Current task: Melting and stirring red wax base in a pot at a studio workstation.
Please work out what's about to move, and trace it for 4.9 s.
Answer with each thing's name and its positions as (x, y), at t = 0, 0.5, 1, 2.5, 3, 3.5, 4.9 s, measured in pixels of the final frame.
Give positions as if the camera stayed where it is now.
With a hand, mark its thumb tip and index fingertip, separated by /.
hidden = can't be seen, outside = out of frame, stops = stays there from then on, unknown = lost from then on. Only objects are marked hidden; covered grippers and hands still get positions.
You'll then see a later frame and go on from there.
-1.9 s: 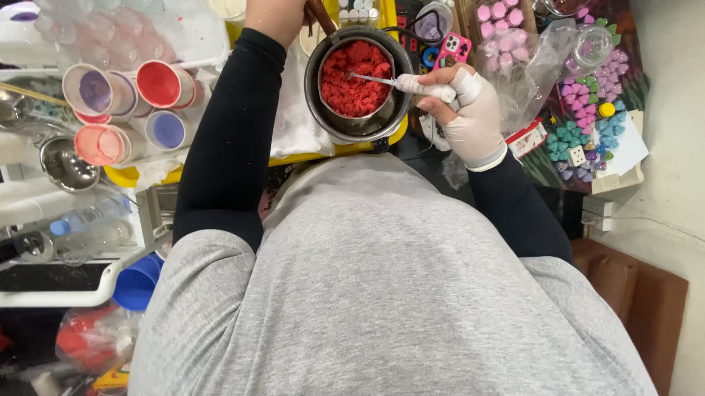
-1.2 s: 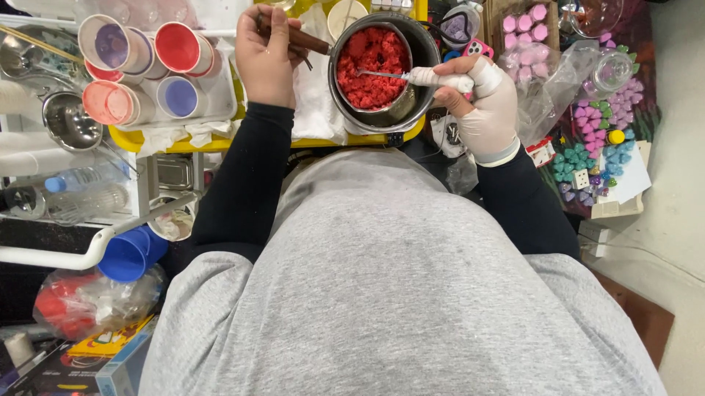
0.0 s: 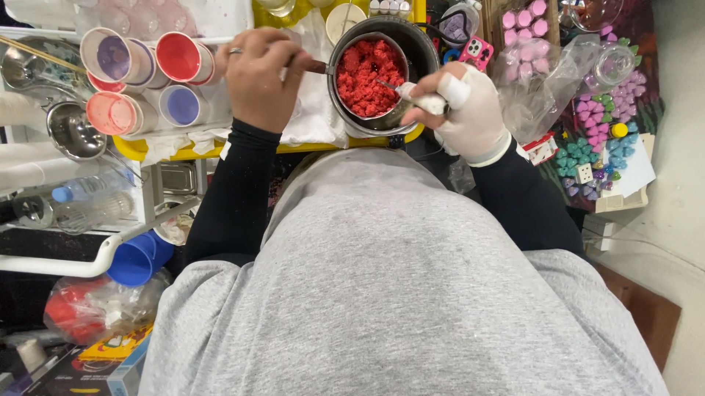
small wooden-handled saucepan of red wax: (370, 77) (361, 79) (355, 70) (355, 66) (357, 56) stops
metal spoon with white wrapped handle: (407, 91) (410, 85) (405, 81) (401, 39) (409, 26) stops
clear plastic cup: (277, 9) (277, 9) (277, 9) (277, 9) (277, 9) outside (236, 43)
white paper cup: (275, 3) (275, 3) (275, 3) (275, 3) (275, 3) outside (254, 57)
left hand: (302, 48)/(288, 53) (326, 83)/(317, 66) (324, 79)/(315, 71) (319, 74)/(316, 59) (310, 32)/(301, 18) (291, 0)/outside (337, 105)/(243, 52)
right hand: (401, 114)/(420, 94) (400, 86)/(415, 83) (398, 74)/(414, 85) (406, 33)/(407, 41) (421, 14)/(420, 9) (440, 13)/outside (302, 128)/(326, 98)

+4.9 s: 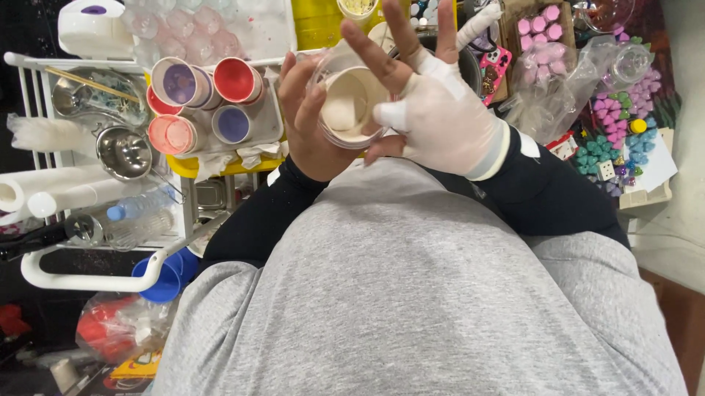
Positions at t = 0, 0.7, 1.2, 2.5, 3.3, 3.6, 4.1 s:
clear plastic cup: (347, 97) (452, 106) (467, 110) (448, 108) (451, 102) (455, 97) (456, 95)
white paper cup: (355, 105) (462, 121) (478, 126) (482, 129) (482, 131) stops
left hand: (391, 129)/(319, 91) (448, 146)/(449, 86) (459, 153)/(464, 88) (432, 127)/(503, 93) (445, 111)/(519, 105) (449, 111)/(526, 104) (457, 105)/(523, 108)
right hand: (364, 153)/(383, 124) (468, 149)/(477, 141) (445, 163)/(490, 135) (452, 154)/(481, 97) stops

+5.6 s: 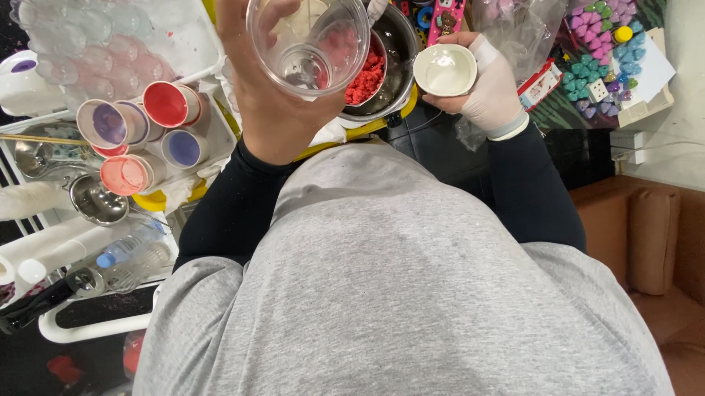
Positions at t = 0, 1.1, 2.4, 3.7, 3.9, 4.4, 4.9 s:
clear plastic cup: (307, 46) (324, 70) (320, 78) (389, 73) (386, 64) (364, 39) (389, 22)
white paper cup: (445, 70) (446, 66) (432, 57) (441, 83) (437, 88) (428, 92) (423, 63)
left hand: (344, 73)/outside (351, 112)/(257, 30) (346, 122)/(246, 29) (391, 109)/(410, 25) (392, 95)/(443, 45) (404, 63)/(464, 46) (419, 72)/(484, 73)
right hand: (425, 101)/(440, 44) (428, 100)/(438, 38) (415, 95)/(422, 34) (415, 118)/(445, 47) (410, 120)/(432, 53) (393, 114)/(413, 45) (396, 85)/(398, 34)

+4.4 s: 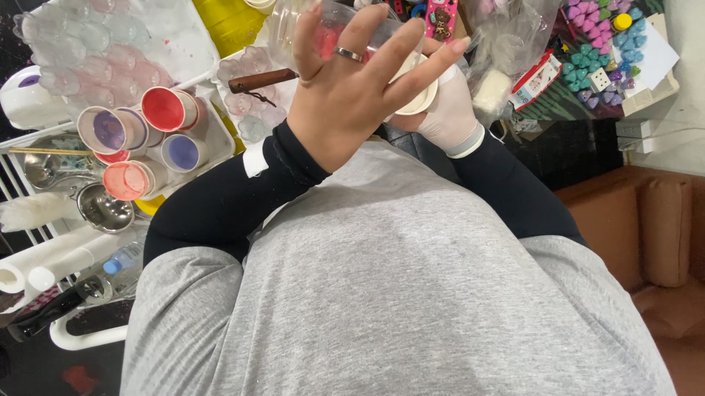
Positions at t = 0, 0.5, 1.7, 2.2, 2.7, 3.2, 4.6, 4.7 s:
clear plastic cup: (344, 40) (363, 22) (206, 110) (206, 121) (194, 134) (194, 134) (210, 37) (204, 30)
white paper cup: (414, 90) (406, 61) (432, 61) (425, 60) (403, 59) (388, 60) (201, 28) (203, 23)
left hand: (386, 62)/(443, 43) (401, 70)/(463, 69) (303, 108)/(167, 89) (299, 121)/(175, 93) (296, 125)/(173, 95) (299, 134)/(179, 105) (230, 7)/(210, 16) (245, 15)/(211, 12)
right hand: (380, 113)/(398, 43) (382, 84)/(383, 33) (419, 93)/(447, 22) (413, 92)/(438, 30) (403, 91)/(408, 29) (402, 88)/(389, 13) (437, 54)/(445, 47) (433, 55)/(441, 48)

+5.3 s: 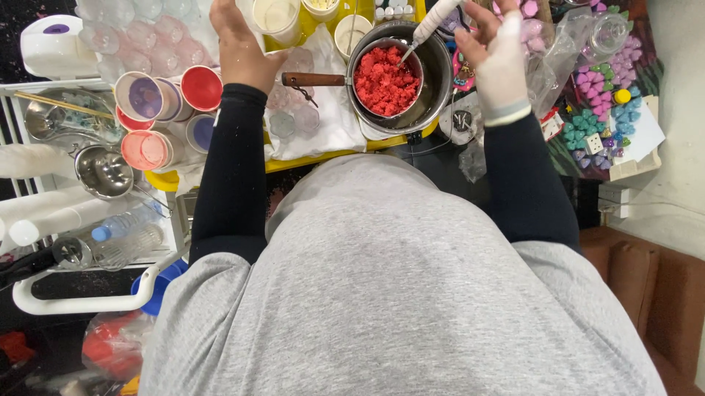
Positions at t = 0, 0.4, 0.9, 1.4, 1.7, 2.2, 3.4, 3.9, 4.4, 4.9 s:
metal spoon with white wrapped handle: (423, 32) (422, 35) (428, 68) (421, 68) (408, 74) (406, 75) (402, 80) (400, 94) (401, 102) (419, 89)
left hand: (285, 53)/outside (303, 71)/(304, 52) (325, 84)/(333, 79) (327, 84)/(336, 81) (329, 86)/(335, 84) (330, 86)/(335, 84) (325, 85)/(337, 79) stops
right hand: (461, 33)/outside (432, 22)/(438, 23) (438, 70)/(453, 57) (427, 64)/(438, 52) (409, 72)/(420, 60) (406, 78)/(417, 64) (406, 81)/(419, 73) (400, 95)/(409, 86) (398, 108)/(408, 99) (426, 87)/(433, 83)

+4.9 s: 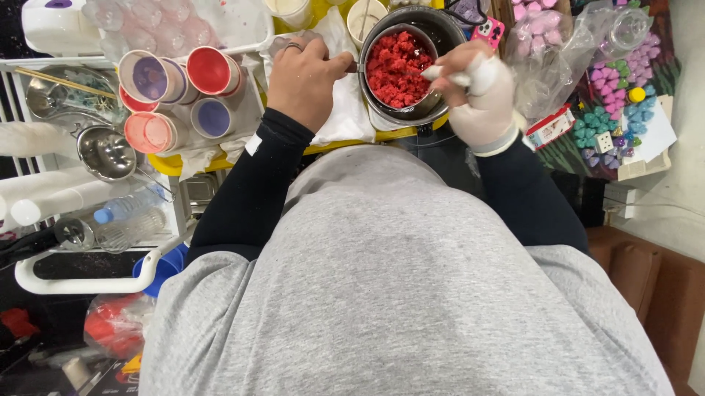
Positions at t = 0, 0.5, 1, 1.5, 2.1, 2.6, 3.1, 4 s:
metal spoon with white wrapped handle: (434, 74) (434, 75) (446, 77) (454, 77) (437, 101) (443, 113) (457, 72) (473, 69)
right hand: (440, 73)/(448, 68) (434, 81)/(448, 76) (449, 81)/(464, 81) (454, 76)/(470, 75) (435, 94)/(451, 100) (447, 111)/(458, 114) (464, 70)/(478, 66) (486, 66)/(511, 61)

